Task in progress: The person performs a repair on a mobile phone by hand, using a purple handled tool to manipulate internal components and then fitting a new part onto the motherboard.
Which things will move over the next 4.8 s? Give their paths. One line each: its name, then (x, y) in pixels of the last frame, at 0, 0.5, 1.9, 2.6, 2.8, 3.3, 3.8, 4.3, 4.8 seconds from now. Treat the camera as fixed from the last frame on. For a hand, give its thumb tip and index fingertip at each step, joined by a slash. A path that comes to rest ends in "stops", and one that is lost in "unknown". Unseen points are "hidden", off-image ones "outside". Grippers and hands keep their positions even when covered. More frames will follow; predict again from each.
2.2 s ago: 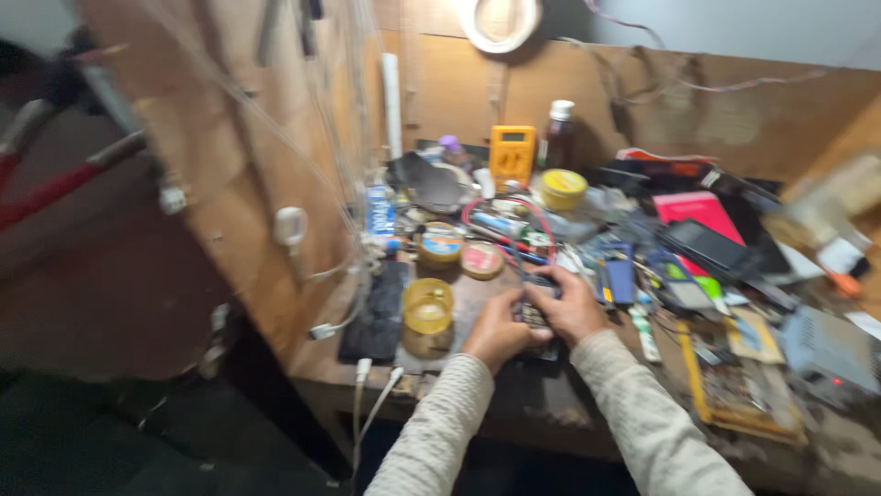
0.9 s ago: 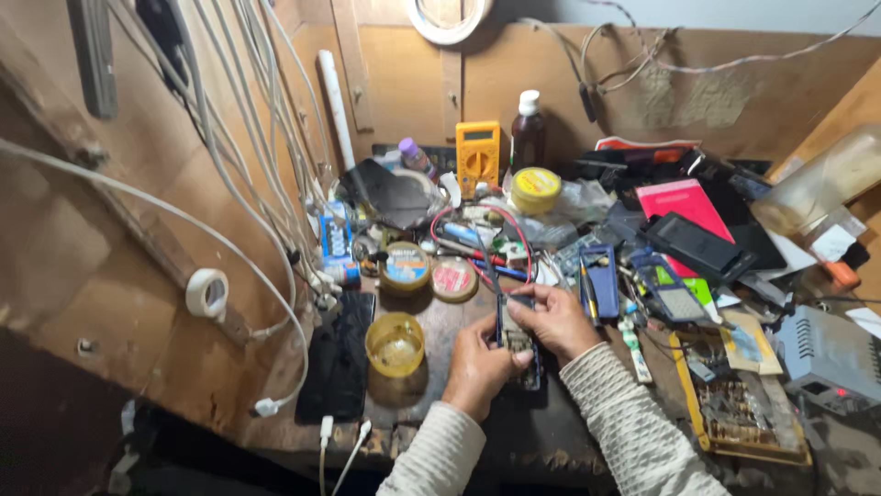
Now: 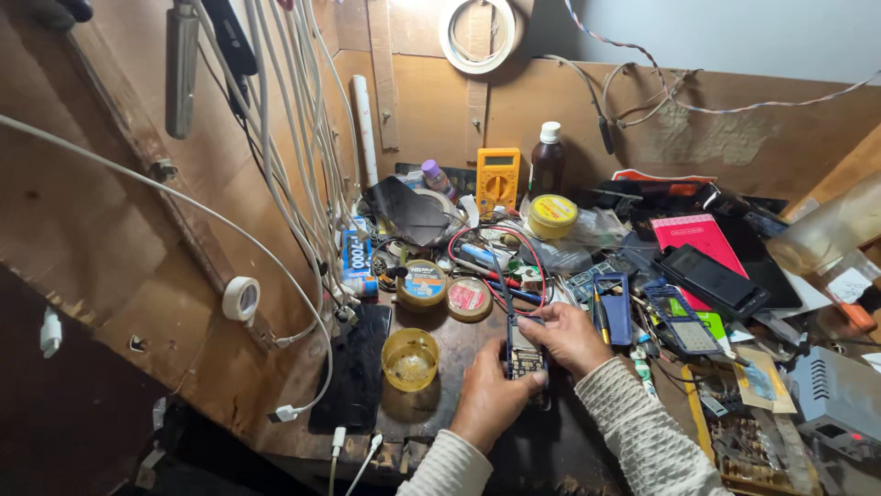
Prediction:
white keypad dome sheet: hidden hidden (517, 224) (536, 253) (551, 305) (540, 385) (530, 392) stops
left hand: (538, 375)/(518, 344) (487, 227)/(501, 208) (494, 216)/(495, 214) (527, 245)/(519, 238) (535, 294)/(533, 288) (518, 414)/(501, 382) (517, 419)/(506, 387) (520, 420)/(509, 388) (524, 424)/(515, 392)
right hand: (523, 323)/(528, 317) (532, 304)/(537, 296) (527, 275)/(522, 251) (555, 272)/(556, 228) (560, 306)/(550, 288) (547, 378)/(549, 381) (535, 392)/(550, 394) (539, 390)/(555, 394) (536, 390)/(549, 390)

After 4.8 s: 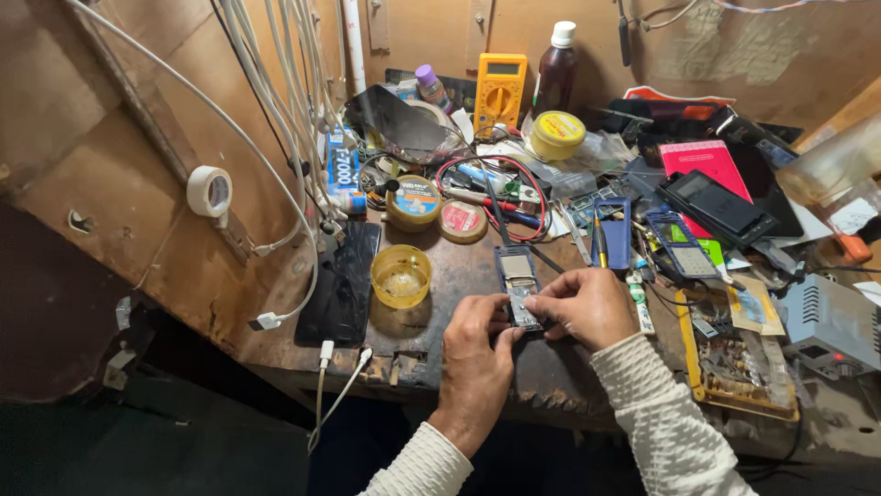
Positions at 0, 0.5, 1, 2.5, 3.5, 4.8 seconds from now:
white keypad dome sheet: (524, 309) (522, 303) (525, 303) (527, 297) (506, 293) (506, 294)
small silver-backed phone display: hidden hidden hidden (594, 226) (604, 259) (648, 248)
left hand: (516, 332)/(509, 301) (515, 328)/(507, 283) (519, 334)/(518, 293) (517, 328)/(515, 288) (504, 316)/(492, 246) (614, 208)/(609, 217)
right hand: (528, 303)/(541, 304) (526, 302)/(540, 303) (532, 295)/(543, 295) (611, 227)/(606, 220) (625, 255)/(613, 246) (665, 241)/(664, 222)

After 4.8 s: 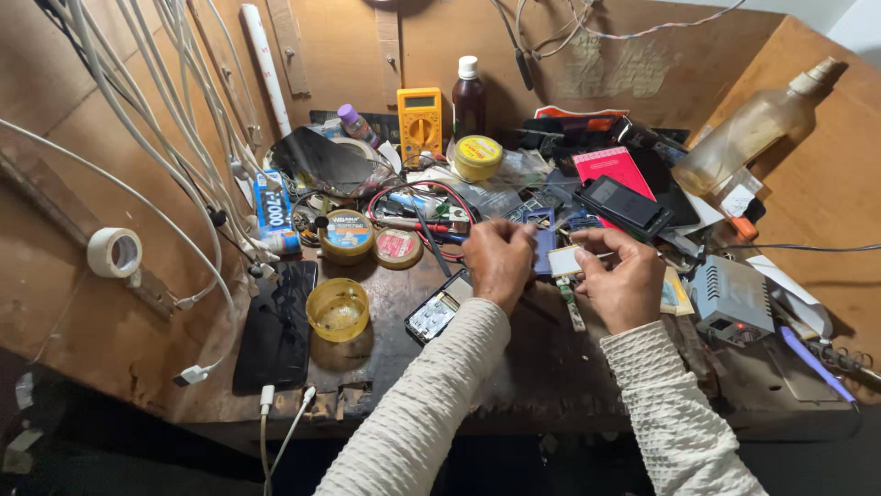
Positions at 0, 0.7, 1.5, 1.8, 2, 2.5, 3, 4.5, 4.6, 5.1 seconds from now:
opened dark keypad phone: (440, 310) (440, 310) (440, 310) (440, 310) (440, 310) (445, 304) (438, 302) (462, 303) stops
small silver-backed phone display: (564, 260) (578, 255) (494, 264) (461, 279) (438, 275) (423, 294) (416, 296) (437, 304) stops
purple-handled soldering iron: (815, 362) (815, 362) hidden hidden hidden hidden hidden (863, 381) (852, 377) (841, 373)
left hand: (531, 227)/(529, 235) (572, 253)/(565, 237) (491, 242)/(495, 257) (457, 258)/(465, 278) (441, 276)/(447, 264) (432, 295)/(433, 279) (427, 296)/(421, 279) (859, 359)/outside (871, 361)/outside (607, 333)/(629, 277)
right hand: (578, 251)/(575, 234) (602, 251)/(605, 240) (514, 268)/(511, 262) (484, 278)/(481, 272) (476, 286)/(474, 267) (467, 327)/(454, 278) (467, 324)/(460, 276) (847, 380)/(838, 376) (853, 387)/(841, 384) (851, 375)/(837, 385)

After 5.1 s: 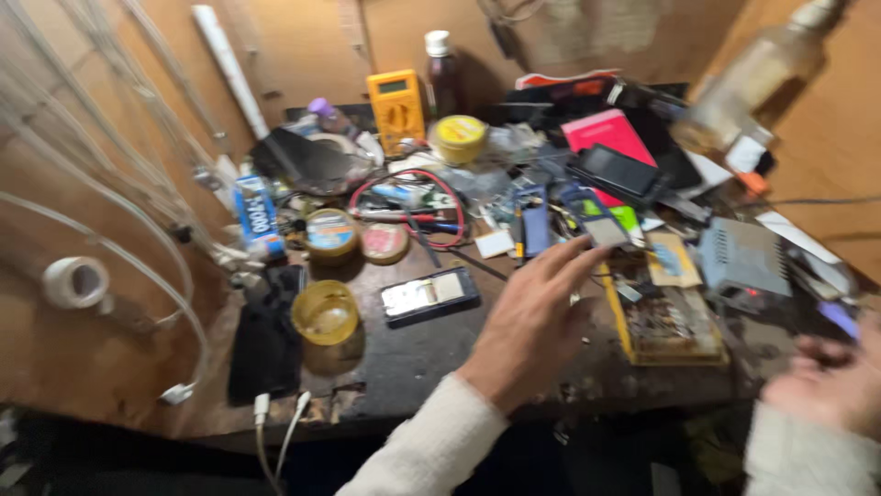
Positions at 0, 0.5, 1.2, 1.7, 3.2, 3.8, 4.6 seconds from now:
opened dark keypad phone: (429, 296) (420, 288) (414, 276) stops
purple-handled soldering iron: (840, 320) (520, 277) (492, 286) (494, 293) (488, 294) stops
left hand: (581, 307)/(598, 246) (383, 331)/(392, 266) (411, 300)/(383, 259) stops
right hand: (851, 320)/(837, 331) (525, 265)/(501, 249) (472, 280)/(463, 266) (458, 285)/(459, 272) (452, 285)/(455, 272) stops

